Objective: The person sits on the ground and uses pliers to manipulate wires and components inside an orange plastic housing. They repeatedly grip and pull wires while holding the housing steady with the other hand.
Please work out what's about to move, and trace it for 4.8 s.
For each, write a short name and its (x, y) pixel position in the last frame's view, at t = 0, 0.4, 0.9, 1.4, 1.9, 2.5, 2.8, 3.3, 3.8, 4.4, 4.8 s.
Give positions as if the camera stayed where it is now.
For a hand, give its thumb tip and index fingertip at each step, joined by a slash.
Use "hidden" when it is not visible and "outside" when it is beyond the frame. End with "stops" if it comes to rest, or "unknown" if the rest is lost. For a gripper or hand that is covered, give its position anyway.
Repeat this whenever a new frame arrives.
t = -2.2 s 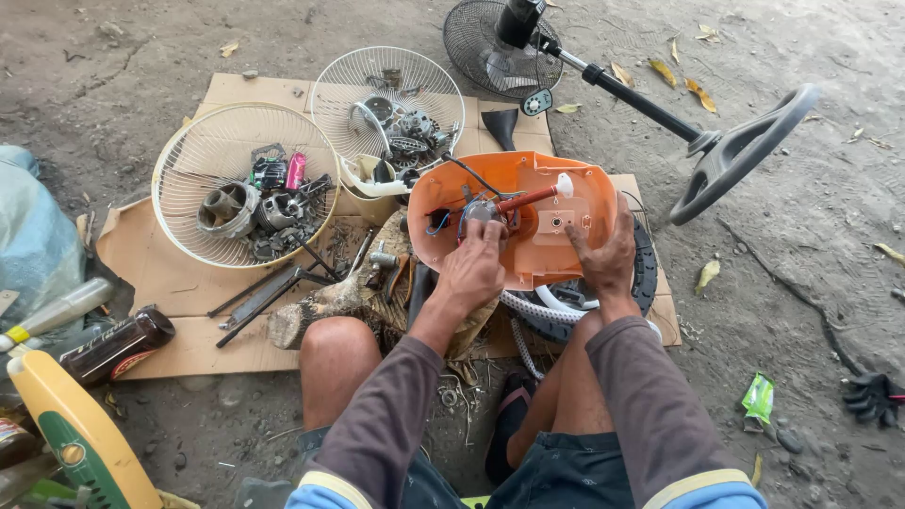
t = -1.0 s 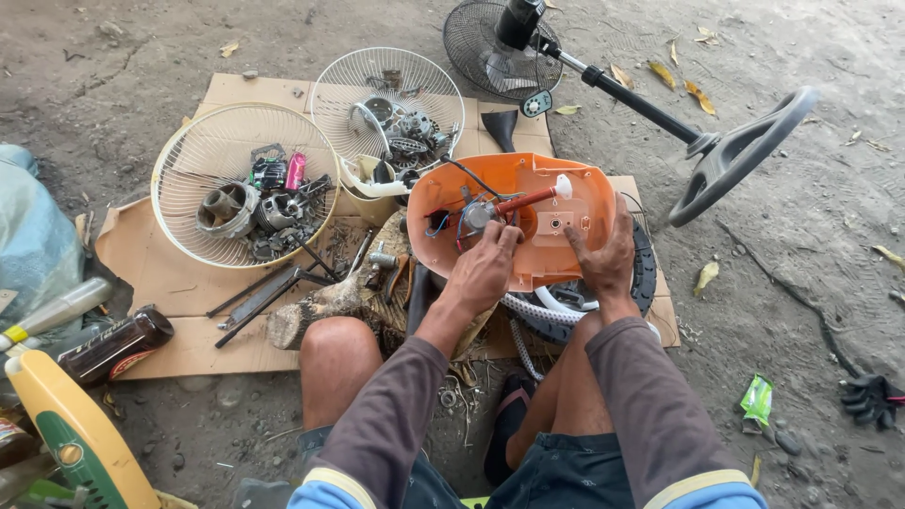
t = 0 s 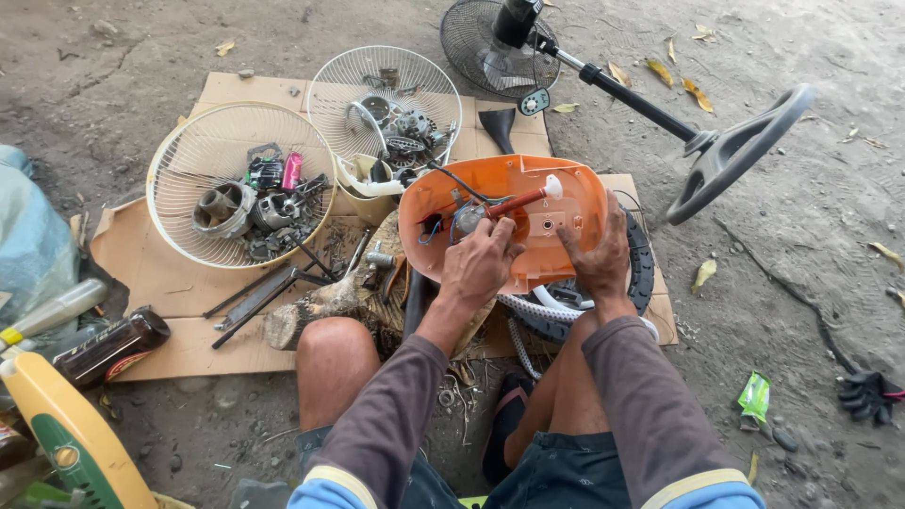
dark-handled hand tool: hidden (498, 241) (515, 253) (499, 249) (507, 245) (490, 244) (490, 246) (486, 248) (491, 253) (491, 264) (491, 251)
left hand: (522, 248)/(510, 230) (520, 237)/(493, 228) (516, 263)/(524, 246) (529, 253)/(511, 238) (509, 254)/(516, 233) (508, 242)/(496, 233) (504, 248)/(498, 235) (500, 252)/(500, 240) (502, 257)/(502, 244) (490, 275)/(506, 263) (513, 254)/(500, 242)

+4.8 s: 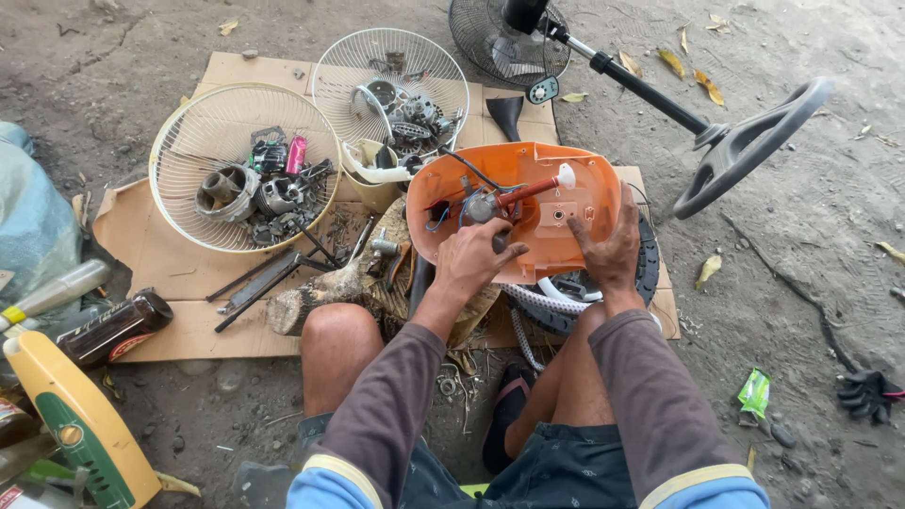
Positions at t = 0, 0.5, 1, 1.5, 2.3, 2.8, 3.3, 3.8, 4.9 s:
left hand: (523, 243)/(510, 230) (502, 237)/(500, 225) (502, 232)/(474, 244) (502, 229)/(477, 228) (508, 236)/(494, 234) (508, 235)/(510, 217) (518, 229)/(503, 215) (508, 228)/(496, 219) (519, 228)/(501, 220)

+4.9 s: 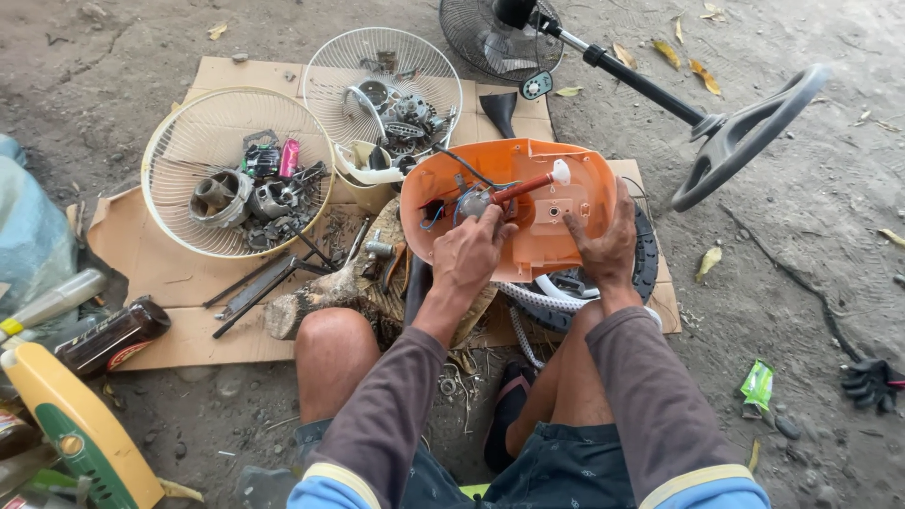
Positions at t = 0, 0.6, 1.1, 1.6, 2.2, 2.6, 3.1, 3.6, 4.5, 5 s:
left hand: (514, 224)/(497, 216) (512, 232)/(495, 222) (505, 228)/(491, 216) (506, 237)/(493, 223) (505, 237)/(496, 223) (500, 226)/(484, 225) (499, 227)/(480, 219) (499, 225)/(484, 226) (505, 244)/(513, 230) (509, 229)/(491, 224)

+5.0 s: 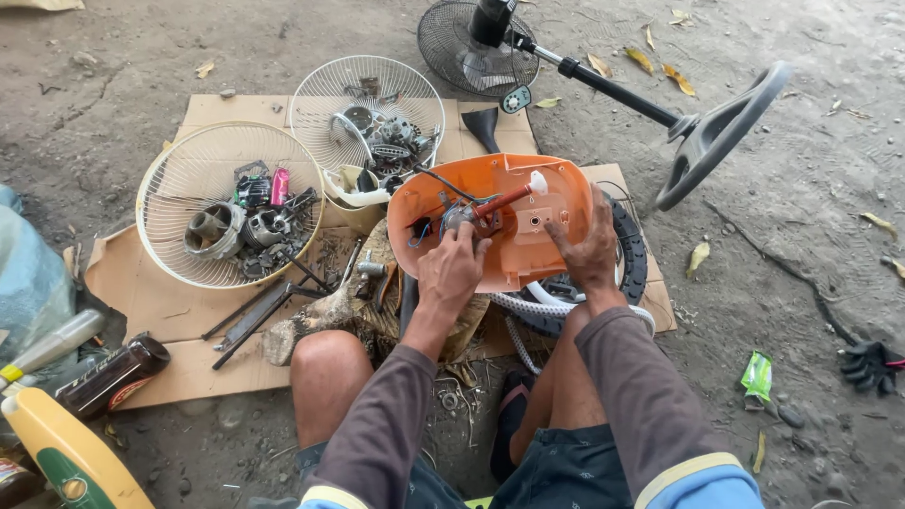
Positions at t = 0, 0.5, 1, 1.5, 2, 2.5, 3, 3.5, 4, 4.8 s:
left hand: (487, 242)/(471, 239) (483, 257)/(492, 238) (485, 241)/(467, 222) (481, 238)/(459, 233) (486, 239)/(477, 230) (485, 238)/(477, 228) (486, 236)/(477, 230) (479, 241)/(481, 232) (485, 249)/(488, 241) (471, 252)/(477, 242)

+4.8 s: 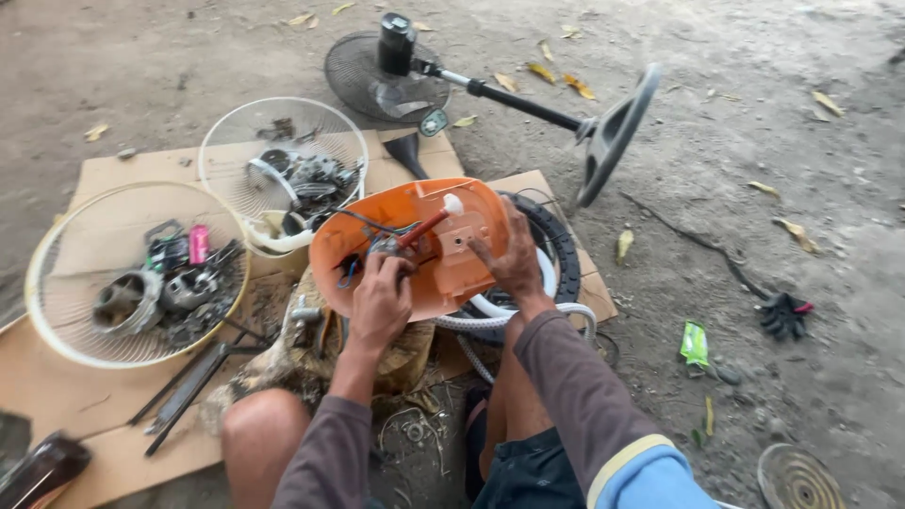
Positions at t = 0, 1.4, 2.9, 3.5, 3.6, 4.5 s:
dark-handled hand tool: (400, 273) hidden (342, 255) (340, 262) (351, 251) (369, 265)
left hand: (407, 280)/(411, 269) (405, 279)/(410, 273) (364, 260)/(344, 230) (367, 245)/(360, 239) (379, 227)/(377, 220) (383, 269)/(373, 244)

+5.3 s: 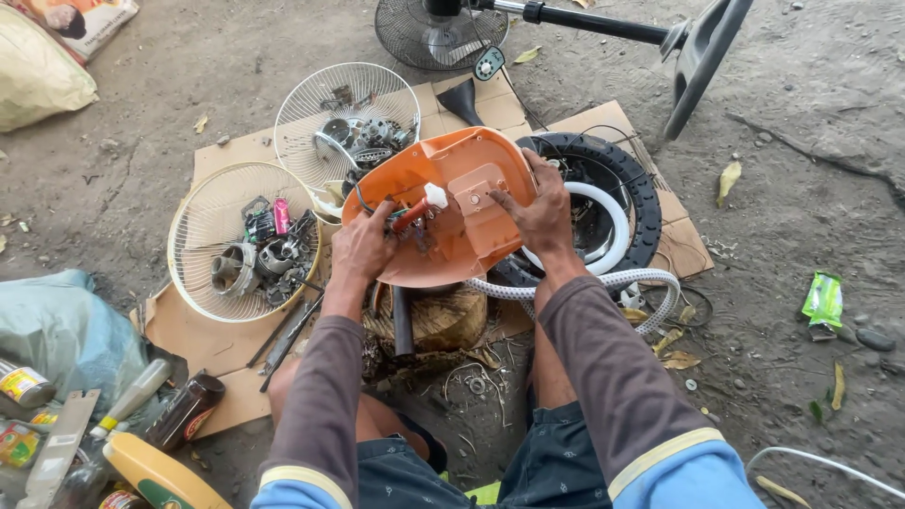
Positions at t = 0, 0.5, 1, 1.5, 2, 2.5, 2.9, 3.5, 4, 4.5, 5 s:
orange plastic housing: (440, 206) (439, 212) (438, 216) (446, 208) (466, 214) (460, 222) (452, 226) (447, 229) (449, 227) (448, 225) (440, 230)
dark-handled hand tool: (392, 222) (394, 235) (400, 242) (420, 241) (381, 260) (362, 254) (280, 282) (395, 287) (370, 302) (388, 283) (387, 289)
left hand: (392, 234)/(394, 210) (403, 248)/(397, 226) (409, 257)/(394, 240) (422, 255)/(412, 234) (394, 250)/(371, 222) (381, 258)/(357, 229) (298, 263)/(272, 259) (401, 292)/(389, 283) (378, 315)/(373, 293) (393, 292)/(386, 276) (391, 304)/(389, 276)
right hand: (485, 194)/(521, 151) (483, 194)/(519, 153) (481, 190)/(520, 145) (412, 250)/(433, 229) (435, 241)/(444, 235) (431, 266)/(439, 256) (423, 276)/(433, 267) (414, 273)/(428, 262) (420, 273)/(432, 264) (417, 273)/(433, 263) (451, 217)/(481, 243)

